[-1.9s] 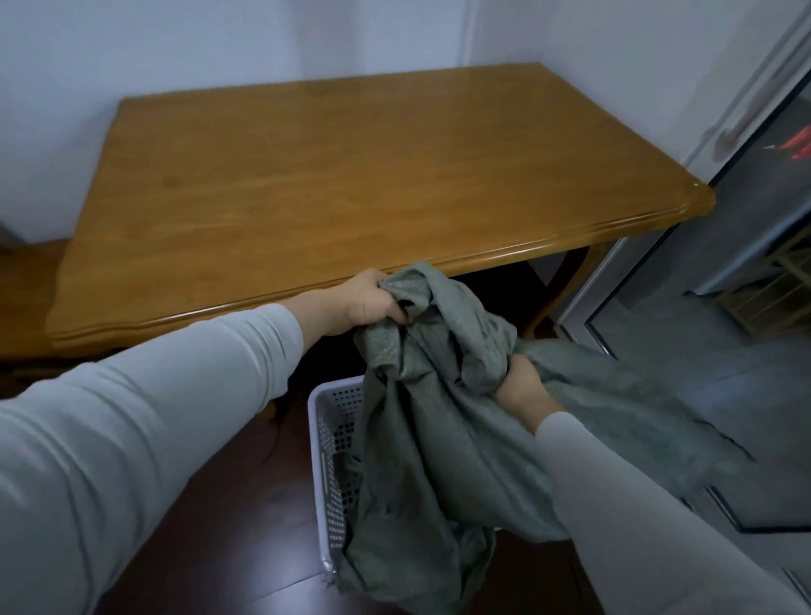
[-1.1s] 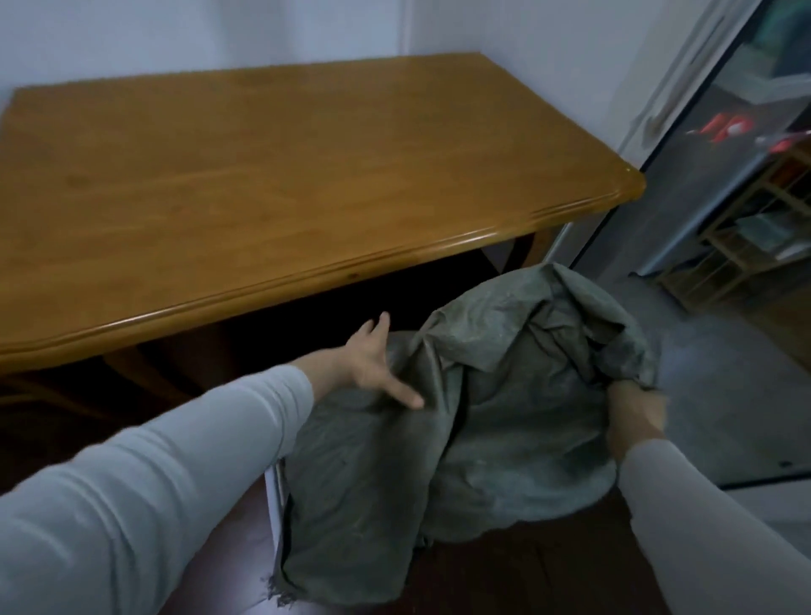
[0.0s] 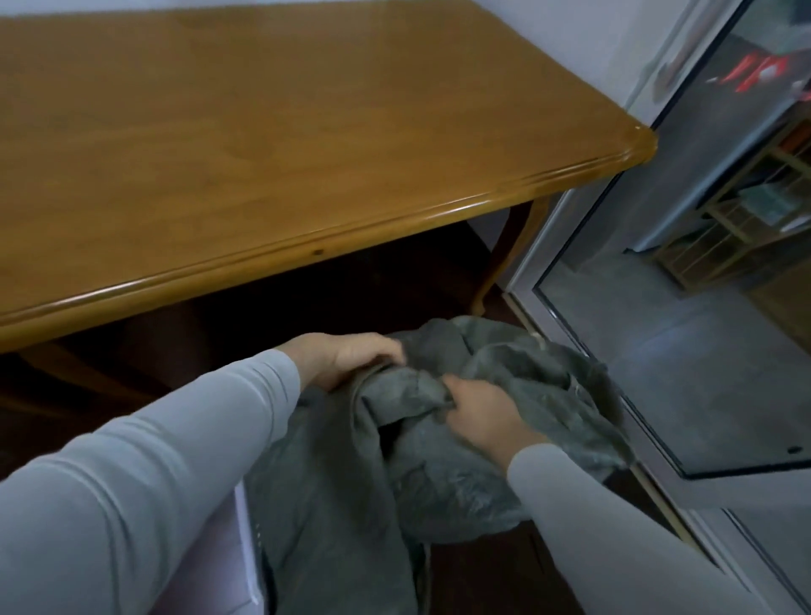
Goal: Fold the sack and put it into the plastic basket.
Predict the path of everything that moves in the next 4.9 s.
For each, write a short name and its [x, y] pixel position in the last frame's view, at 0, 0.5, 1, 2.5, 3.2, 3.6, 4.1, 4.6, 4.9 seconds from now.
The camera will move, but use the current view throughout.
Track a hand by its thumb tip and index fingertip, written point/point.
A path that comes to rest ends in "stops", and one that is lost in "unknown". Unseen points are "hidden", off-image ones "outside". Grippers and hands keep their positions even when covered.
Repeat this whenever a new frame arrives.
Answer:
green woven sack: [412, 457] [379, 453] [375, 443] [370, 450] [391, 466] [364, 469] [368, 407] [378, 395] [433, 380]
left hand: [410, 381]/[401, 392] [285, 334]/[292, 323] [289, 321]/[295, 317] [374, 413]/[319, 286] [389, 423]/[379, 393] [352, 420]/[341, 394] [348, 284]/[335, 275] [395, 296]/[371, 251] [461, 313]/[436, 243]
right hand: [443, 398]/[441, 379] [413, 453]/[428, 409] [498, 367]/[496, 368] [474, 354]/[480, 349] [473, 485]/[497, 349] [442, 423]/[435, 416] [549, 267]/[540, 254] [645, 178]/[645, 186] [745, 158]/[748, 149]

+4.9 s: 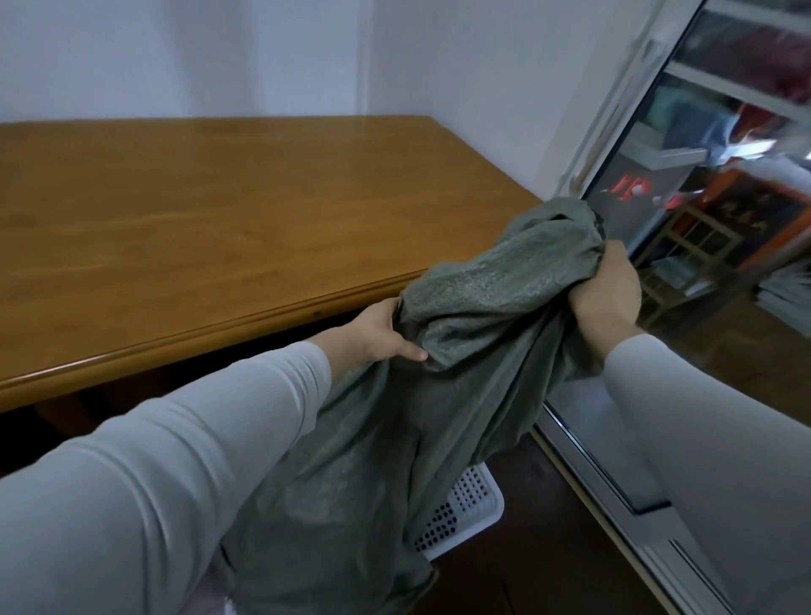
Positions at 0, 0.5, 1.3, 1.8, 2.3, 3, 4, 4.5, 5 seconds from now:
green woven sack: [412, 406] [431, 403] [368, 461] [386, 424] [418, 466] [415, 459] [421, 444] [433, 396] [421, 406]
left hand: [431, 356]/[412, 308] [442, 357]/[391, 290] [387, 395]/[383, 368] [416, 339]/[402, 304] [388, 452]/[337, 380] [395, 456]/[362, 383] [380, 419]/[380, 410] [365, 369]/[367, 366] [344, 366]/[348, 367]
right hand: [588, 263]/[592, 257] [544, 281]/[546, 273] [417, 449]/[448, 392] [520, 327]/[507, 319] [552, 415]/[551, 404] [454, 463]/[479, 435] [497, 435]/[504, 428] [567, 388]/[546, 370] [558, 404]/[542, 391]

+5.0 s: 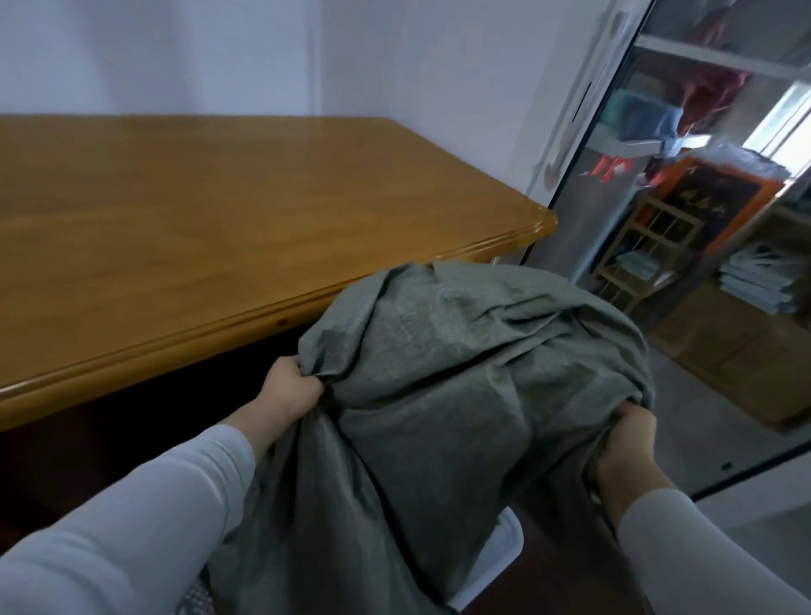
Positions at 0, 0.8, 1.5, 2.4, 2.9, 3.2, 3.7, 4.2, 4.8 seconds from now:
green woven sack: [431, 425] [375, 446] [353, 456] [379, 442] [411, 423] [391, 377] [384, 408] [385, 527] [348, 596]
left hand: [324, 385]/[330, 385] [396, 386]/[379, 348] [360, 411]/[336, 374] [364, 406]/[329, 375] [430, 362]/[398, 227] [319, 158]/[341, 181] [440, 105]/[483, 128] [447, 533]/[423, 374] [401, 488]/[416, 480]
right hand: [604, 400]/[579, 387] [389, 401]/[384, 334] [508, 346]/[491, 327] [672, 208]/[610, 196] [716, 95]/[766, 43] [768, 124]/[804, 60] [399, 354]/[476, 226] [496, 418]/[472, 445] [392, 531]/[399, 432]

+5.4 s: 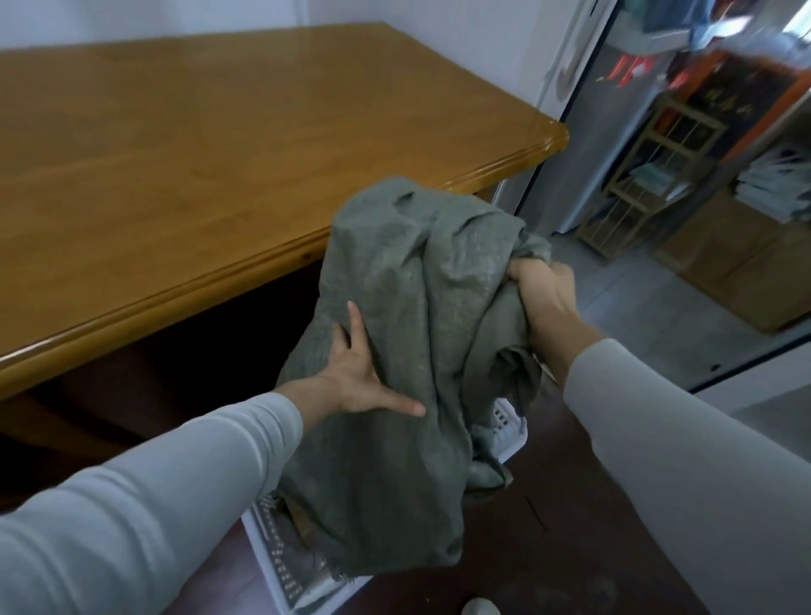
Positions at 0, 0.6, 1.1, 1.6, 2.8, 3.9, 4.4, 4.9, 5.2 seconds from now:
green woven sack: [405, 380] [393, 450] [386, 449] [382, 456] [388, 421] [407, 408] [371, 481] [387, 453] [369, 464]
left hand: [425, 408]/[346, 298] [392, 431]/[358, 357] [384, 422]/[361, 368] [352, 439]/[341, 422] [396, 425]/[331, 262] [395, 336]/[369, 223] [344, 418]/[335, 376] [376, 445]/[398, 388] [349, 478]/[372, 429]
right hand: [504, 279]/[511, 280] [497, 398]/[503, 378] [453, 424]/[445, 387] [416, 451]/[406, 426] [579, 280]/[565, 255] [632, 281]/[603, 283] [487, 444]/[478, 407] [439, 435]/[447, 400] [392, 474]/[395, 443]

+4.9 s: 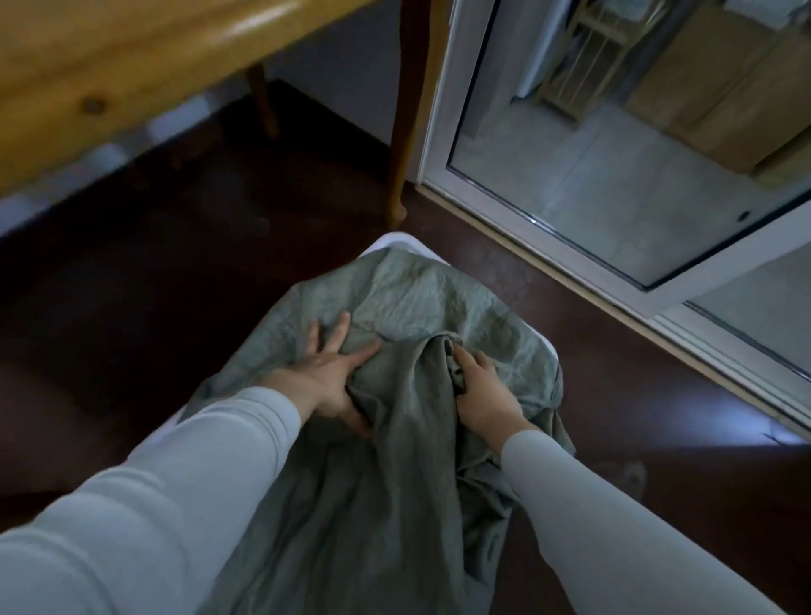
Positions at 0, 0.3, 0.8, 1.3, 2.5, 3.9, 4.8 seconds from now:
green woven sack: [387, 437] [364, 453] [364, 483] hidden hidden hidden hidden
left hand: [368, 433]/[379, 338] [340, 484]/[354, 402] [321, 506]/[314, 326] unknown
right hand: [455, 392]/[452, 338] [400, 458]/[392, 412] [510, 430]/[468, 372] unknown

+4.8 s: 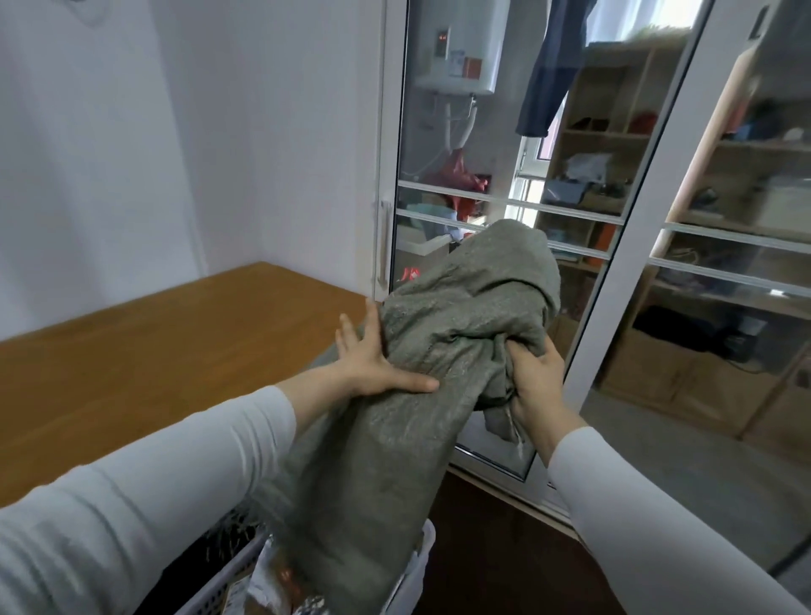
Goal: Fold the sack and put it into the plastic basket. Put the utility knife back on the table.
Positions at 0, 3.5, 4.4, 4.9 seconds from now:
green woven sack: [412, 406] outside outside outside
left hand: [436, 385]/[368, 299] outside/[736, 611] outside outside
right hand: [501, 340]/[509, 327] outside outside outside

